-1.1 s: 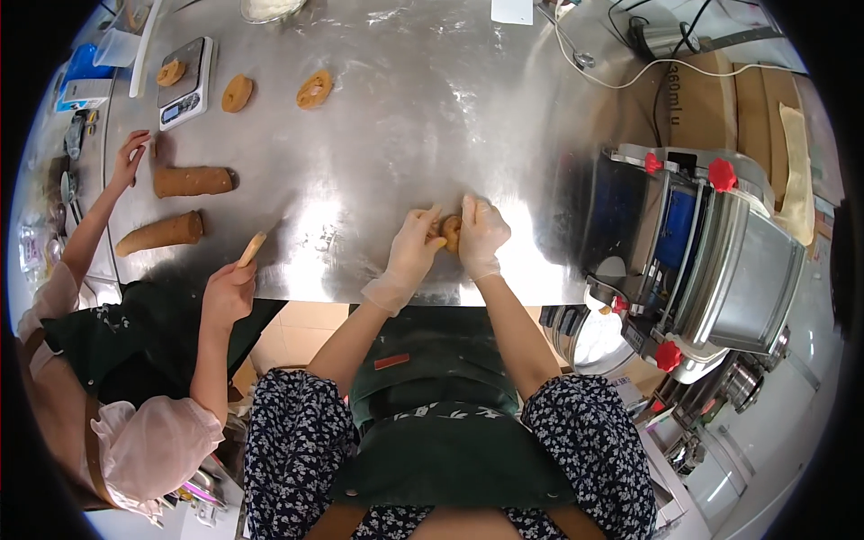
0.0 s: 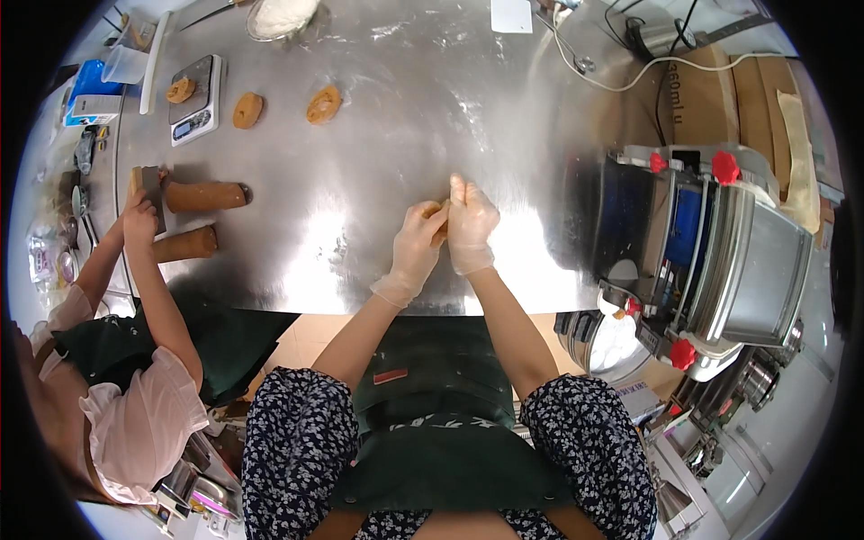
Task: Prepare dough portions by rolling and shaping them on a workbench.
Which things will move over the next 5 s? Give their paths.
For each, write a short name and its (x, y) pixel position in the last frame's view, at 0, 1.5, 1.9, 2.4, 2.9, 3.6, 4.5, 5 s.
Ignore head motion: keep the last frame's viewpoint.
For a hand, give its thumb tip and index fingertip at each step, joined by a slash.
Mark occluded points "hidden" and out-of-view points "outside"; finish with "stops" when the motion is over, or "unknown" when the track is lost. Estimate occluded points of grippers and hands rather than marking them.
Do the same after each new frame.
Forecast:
brown dough portion: (441, 224) hidden (452, 244) (439, 252) (453, 257) (456, 261) (502, 247) (491, 254)
left hand: (441, 233)/(449, 206) (456, 280)/(461, 237) (458, 255)/(439, 220) (438, 243)/(436, 215) (454, 248)/(440, 212) (477, 286)/(463, 219) (516, 247)/(504, 195) (508, 256)/(490, 205)
right hand: (461, 184)/(462, 198) (504, 245)/(498, 244) (471, 242)/(449, 221) (458, 231)/(424, 218) (478, 235)/(437, 224) (482, 224)/(426, 222) (513, 210)/(466, 221) (504, 217)/(458, 222)

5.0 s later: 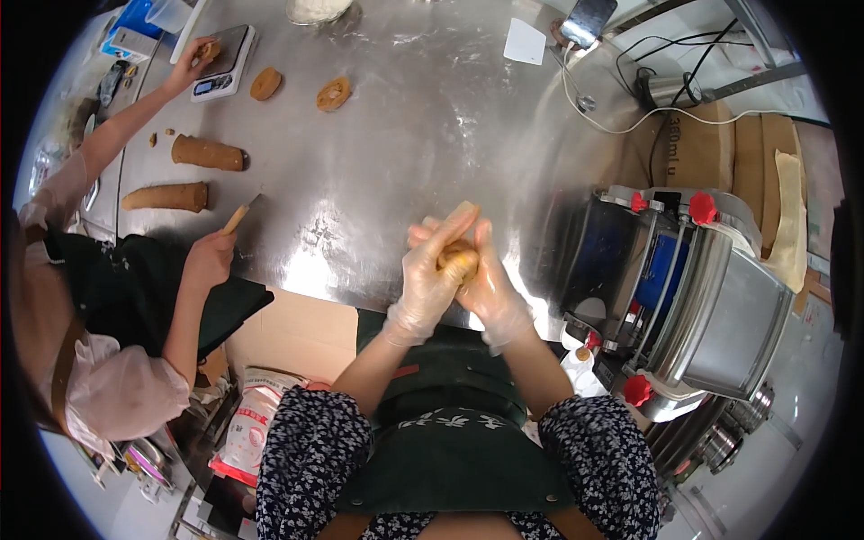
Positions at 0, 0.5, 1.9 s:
brown dough portion: (458, 259) (422, 274) (423, 242)
left hand: (474, 265)/(465, 212) (429, 258)/(430, 216) (377, 246)/(382, 208)
right hand: (477, 226)/(433, 224) (453, 249)/(419, 230) (407, 240)/(441, 206)

